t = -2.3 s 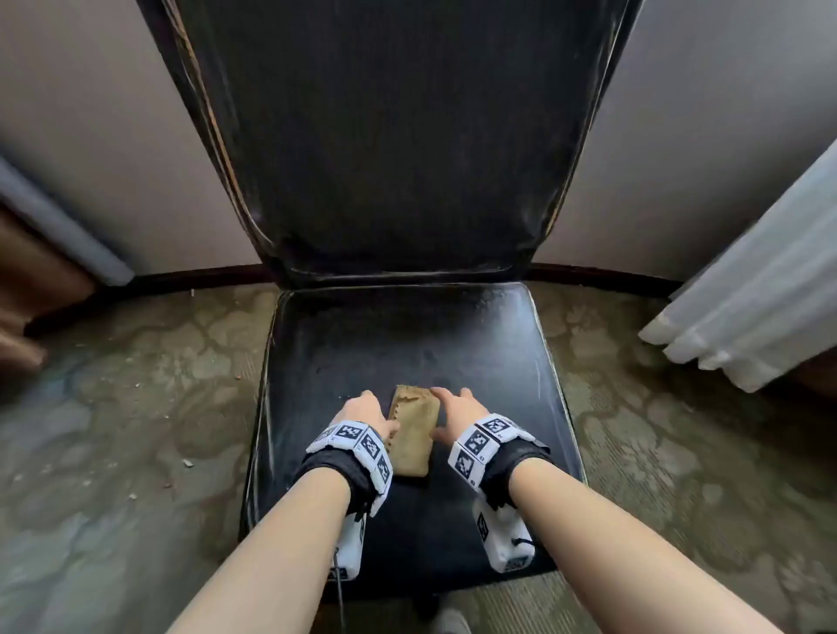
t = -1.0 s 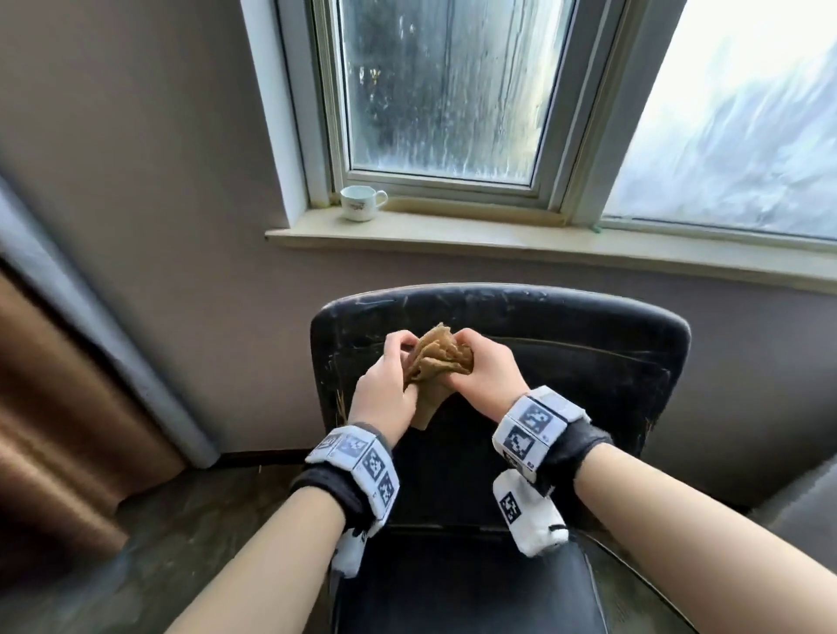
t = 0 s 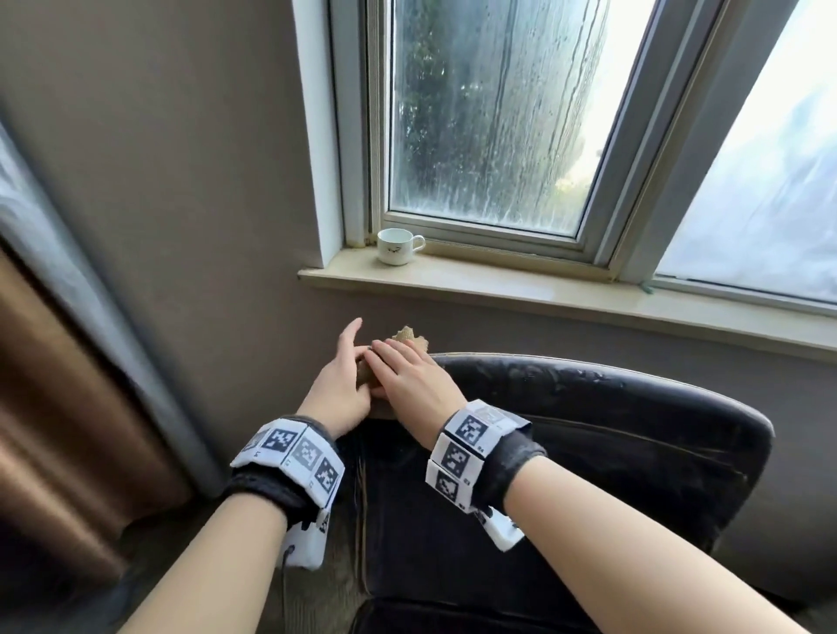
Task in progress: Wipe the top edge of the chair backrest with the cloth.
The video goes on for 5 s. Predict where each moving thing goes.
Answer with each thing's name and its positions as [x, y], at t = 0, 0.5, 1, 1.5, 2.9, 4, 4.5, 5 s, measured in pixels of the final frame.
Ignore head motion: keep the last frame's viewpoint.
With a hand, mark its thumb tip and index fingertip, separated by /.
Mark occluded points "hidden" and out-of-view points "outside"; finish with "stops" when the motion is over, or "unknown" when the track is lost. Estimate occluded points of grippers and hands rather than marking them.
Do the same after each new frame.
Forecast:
tan cloth: [399, 350] [405, 379] [384, 378] [423, 376] [515, 372] [606, 383] [789, 435] [775, 451]
left hand: [375, 383]/[362, 318] [378, 392]/[370, 314] [360, 370]/[368, 312] [427, 394]/[414, 340] [488, 379]/[498, 350] [583, 401]/[585, 353] [579, 395]/[580, 352] [572, 395]/[572, 351]
right hand: [385, 391]/[380, 373] [418, 371]/[403, 350] [388, 371]/[370, 359] [426, 366]/[408, 353] [521, 375]/[496, 363] [607, 380]/[585, 373] [806, 428]/[780, 410] [804, 458]/[774, 429]

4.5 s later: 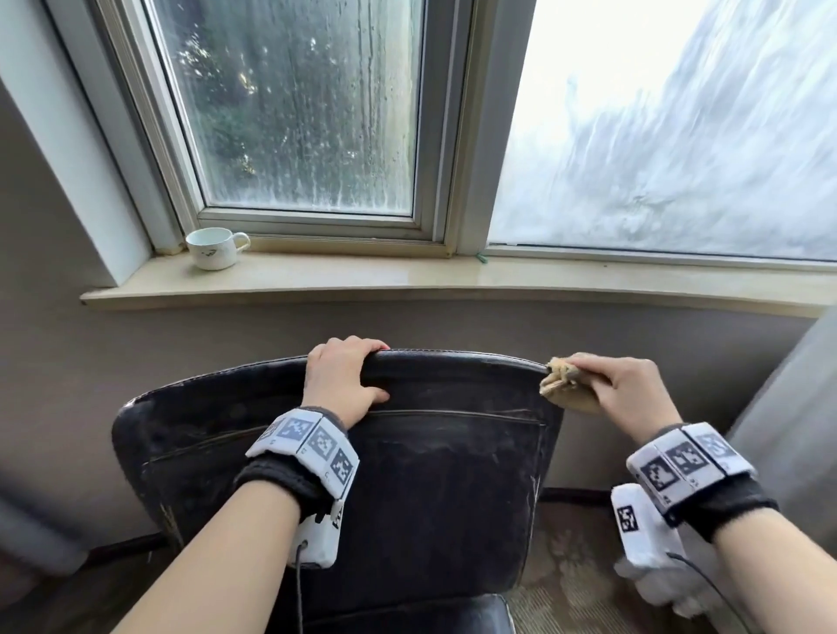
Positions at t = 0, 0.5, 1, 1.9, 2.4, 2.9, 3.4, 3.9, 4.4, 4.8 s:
tan cloth: [568, 384] [564, 399] [528, 372] [518, 371] [352, 344] [146, 374] [175, 397] [194, 465] [172, 474] [216, 465]
left hand: [390, 385]/[389, 340] [385, 386]/[382, 341] [385, 384]/[382, 340] [379, 385]/[378, 342] [238, 421]/[179, 355] [142, 457]/[80, 377] [146, 440]/[176, 407] [173, 503]/[188, 469] [135, 506]/[162, 467] [190, 497]/[211, 479]
right hand: [579, 375]/[560, 362] [585, 400]/[562, 380] [553, 394]/[525, 376] [542, 373]/[527, 351] [371, 344]/[350, 326] [129, 435]/[89, 423] [304, 409]/[281, 357] [297, 405]/[283, 357] [302, 410]/[287, 359] [303, 410]/[286, 357]

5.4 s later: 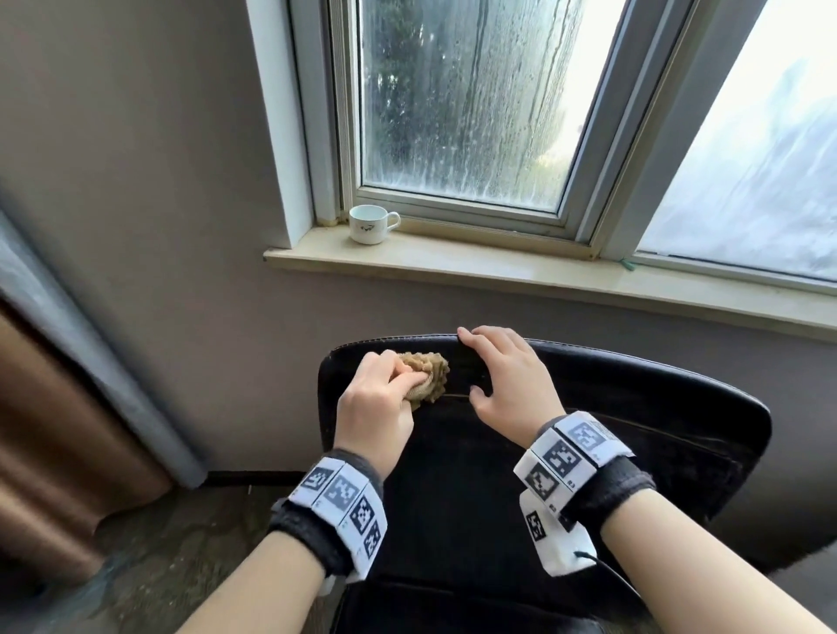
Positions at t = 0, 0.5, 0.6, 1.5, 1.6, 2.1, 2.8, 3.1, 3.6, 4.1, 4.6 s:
tan cloth: [424, 375] [460, 363] [456, 399] [471, 393] [464, 408] [392, 394] [439, 400] [522, 413] [546, 417] [538, 423] [619, 436]
left hand: [395, 393]/[417, 381] [437, 390]/[455, 382] [445, 420]/[454, 422] [464, 417]/[466, 379] [469, 439]/[470, 371] [365, 409]/[401, 332] [397, 429]/[435, 349] [416, 454]/[436, 349] [435, 460]/[436, 347] [467, 419]/[478, 330] [483, 453]/[502, 352]
right hand: [476, 386]/[462, 329] [514, 459]/[518, 374] [520, 461]/[520, 374] [477, 432]/[463, 404] [470, 428]/[462, 408] [414, 407]/[401, 400] [442, 426]/[435, 411] [538, 440]/[529, 413] [563, 443]/[547, 423] [564, 439]/[543, 423] [641, 444]/[623, 425]

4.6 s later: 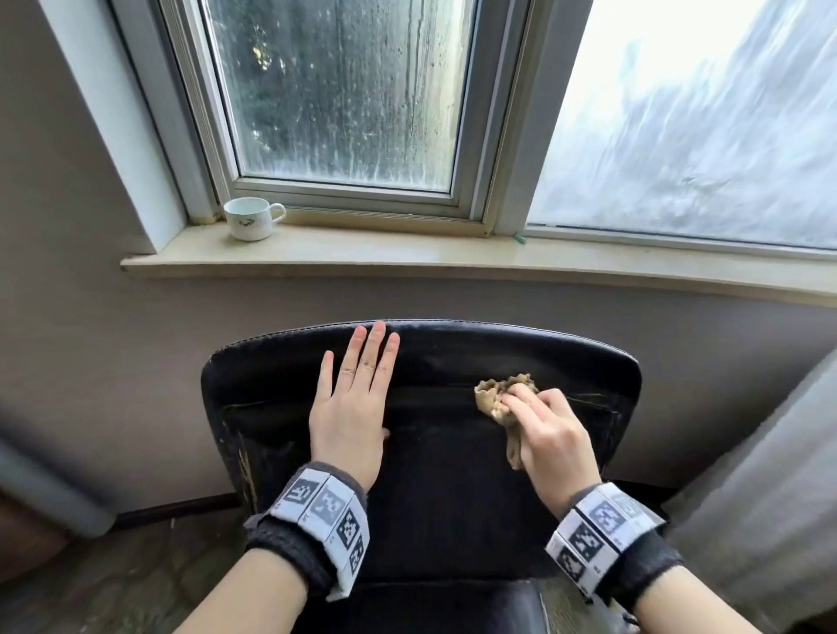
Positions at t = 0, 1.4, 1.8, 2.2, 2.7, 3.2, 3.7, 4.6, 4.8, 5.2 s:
tan cloth: [504, 408] [477, 374] [600, 419] [598, 424] [592, 442] [616, 458] [622, 485] [623, 489] [583, 477] [620, 501]
left hand: [380, 448]/[384, 341] [436, 443]/[462, 351] [438, 449]/[460, 350] [476, 460]/[503, 375] [473, 458]/[496, 369] [556, 454]/[600, 375] [570, 477]/[621, 381] [555, 488]/[589, 410] [544, 491]/[581, 405] [544, 491]/[578, 408]
right hand: [522, 413]/[507, 396] [487, 397]/[469, 394] [627, 433]/[604, 415] [620, 432]/[600, 412] [610, 453]/[591, 437] [642, 466]/[631, 439] [626, 485]/[636, 461] [634, 502]/[630, 464] [595, 488]/[581, 462] [634, 513]/[627, 483]

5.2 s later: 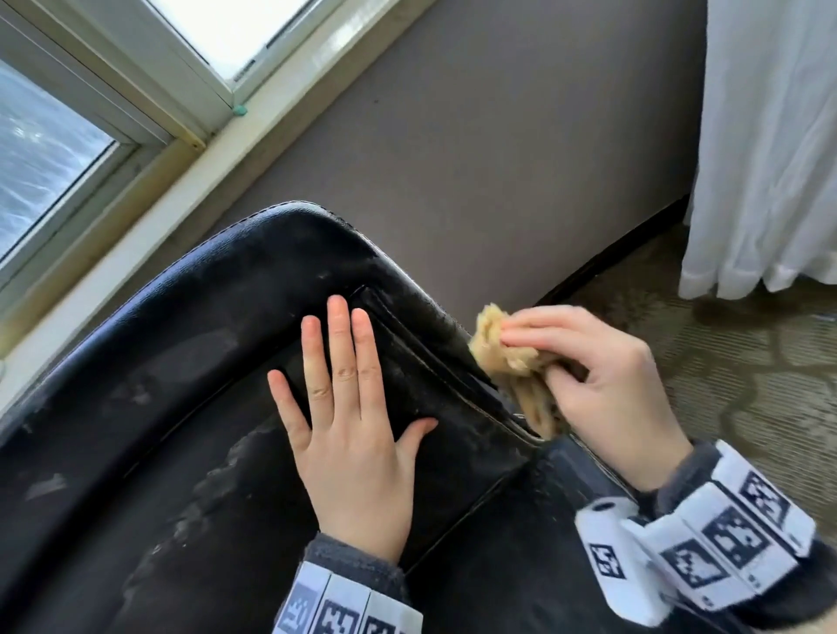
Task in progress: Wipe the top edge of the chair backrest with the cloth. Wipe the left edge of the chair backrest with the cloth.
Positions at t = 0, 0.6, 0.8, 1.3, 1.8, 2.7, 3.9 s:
tan cloth: [513, 366] [509, 430] [413, 363] [450, 396] [521, 463] [569, 450] [529, 421]
left hand: [428, 421]/[352, 312] [426, 417]/[348, 314] [387, 385]/[344, 314] [418, 406]/[345, 316] [426, 427]/[353, 326] [555, 501]/[568, 473] [544, 442]/[539, 453]
right hand: [546, 361]/[502, 340] [520, 446]/[502, 416] [426, 363]/[413, 337] [463, 383]/[445, 365] [529, 473]/[506, 443] [561, 459]/[582, 436] [577, 455]/[567, 432]

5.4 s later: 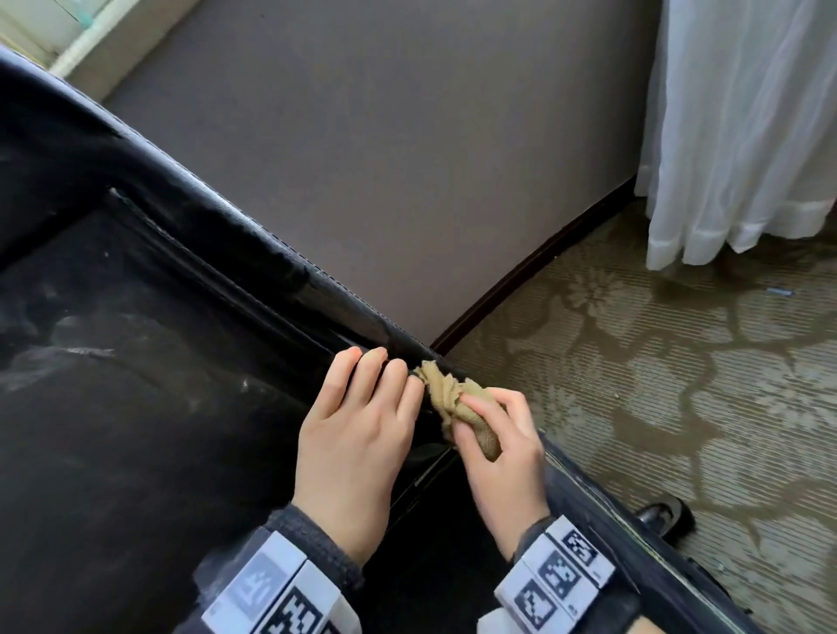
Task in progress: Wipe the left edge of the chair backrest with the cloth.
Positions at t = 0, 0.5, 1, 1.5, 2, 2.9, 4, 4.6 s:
tan cloth: [456, 407] [451, 425] [447, 413] [443, 415] [514, 444] [476, 417] [464, 465] outside
left hand: [377, 402]/[394, 397] [385, 399]/[395, 397] [387, 397]/[395, 401] [392, 399]/[398, 402] [380, 409]/[394, 400] [368, 397]/[389, 408] [389, 450]/[406, 415] outside
right hand: [456, 422]/[453, 402] [442, 457]/[441, 438] [440, 435]/[441, 423] [431, 437]/[428, 396] [516, 454]/[507, 432] [464, 404]/[474, 421] [454, 463]/[448, 440] outside

